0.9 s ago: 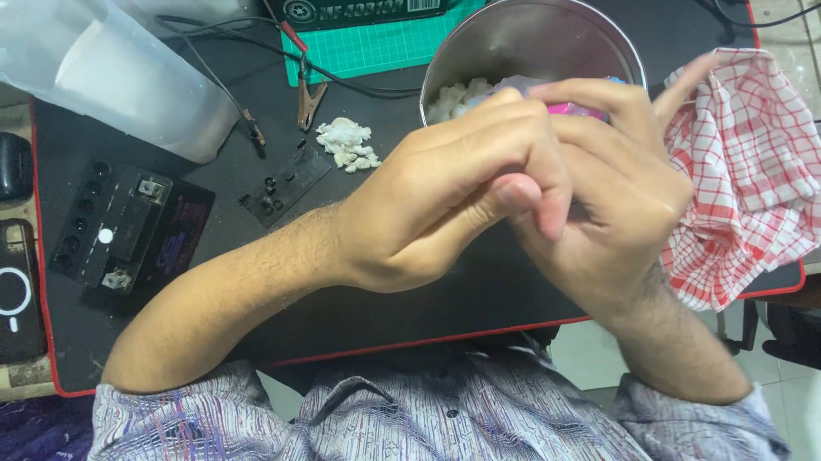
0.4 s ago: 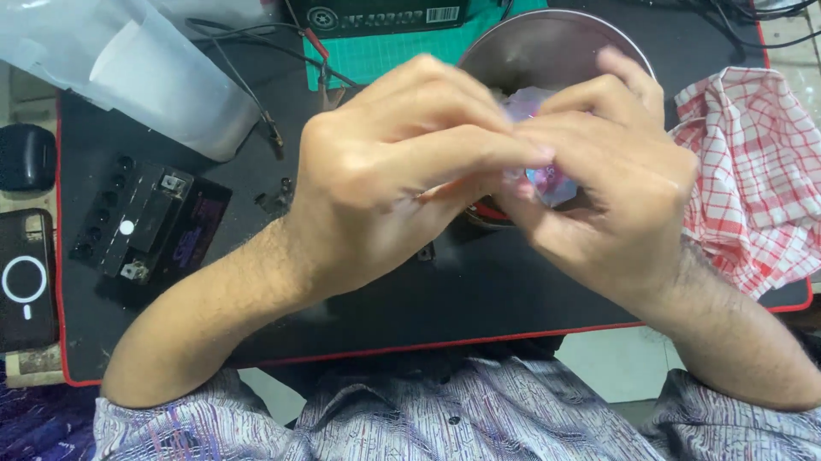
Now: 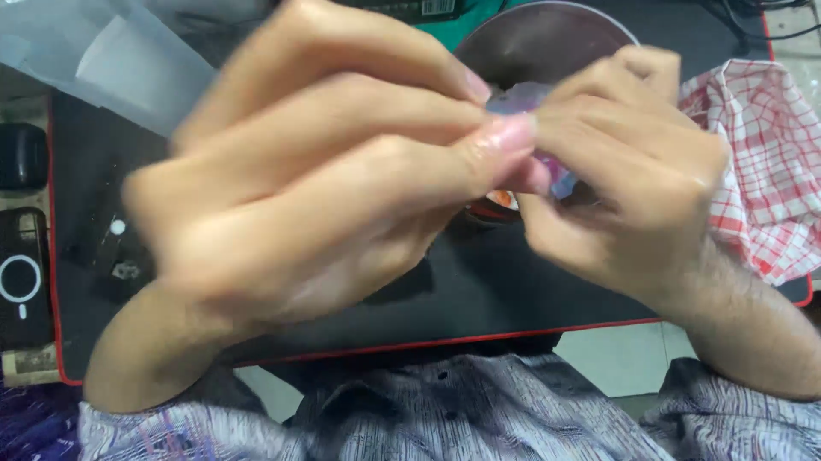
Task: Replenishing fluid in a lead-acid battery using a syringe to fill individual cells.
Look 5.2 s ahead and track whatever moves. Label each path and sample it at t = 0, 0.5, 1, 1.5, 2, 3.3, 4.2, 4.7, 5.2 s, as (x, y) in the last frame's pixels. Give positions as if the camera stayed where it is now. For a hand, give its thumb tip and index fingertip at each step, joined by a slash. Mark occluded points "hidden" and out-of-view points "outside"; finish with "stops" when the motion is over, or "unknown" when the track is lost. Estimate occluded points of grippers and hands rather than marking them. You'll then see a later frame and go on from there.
small translucent plastic syringe: hidden hidden hidden hidden hidden (512, 181) (520, 242) (424, 232) (417, 231)
left hand: (503, 164)/(514, 147) (533, 147)/(521, 151) (526, 153)/(503, 173) (552, 165)/(505, 195) (545, 148)/(507, 180) (546, 206)/(505, 223) (368, 293)/(355, 197) (361, 289)/(354, 214) (341, 244)/(351, 201)
right hand: (527, 136)/(520, 155) (525, 149)/(527, 187) (522, 143)/(536, 184) (529, 157)/(526, 190) (523, 144)/(516, 168) (533, 151)/(517, 167) (522, 235)/(550, 225) (440, 226)/(443, 214) (435, 223)/(430, 218)

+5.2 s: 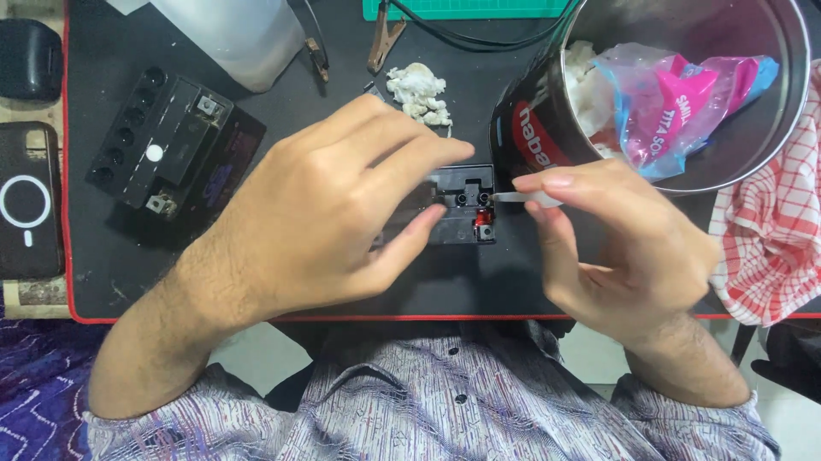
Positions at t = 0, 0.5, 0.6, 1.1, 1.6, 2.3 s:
small translucent plastic syringe: (526, 197) (545, 199) (542, 196) (524, 184) (539, 189) (533, 189)
left hand: (438, 203)/(462, 153) (545, 197)/(537, 171) (548, 199)/(528, 176) (530, 180)/(512, 178) (554, 143)/(527, 155) (533, 130)/(500, 171)
right hand: (544, 190)/(554, 183) (529, 205)/(578, 175) (525, 206)/(576, 172) (518, 192)/(518, 178) (517, 190)/(510, 201) (528, 184)/(529, 183)

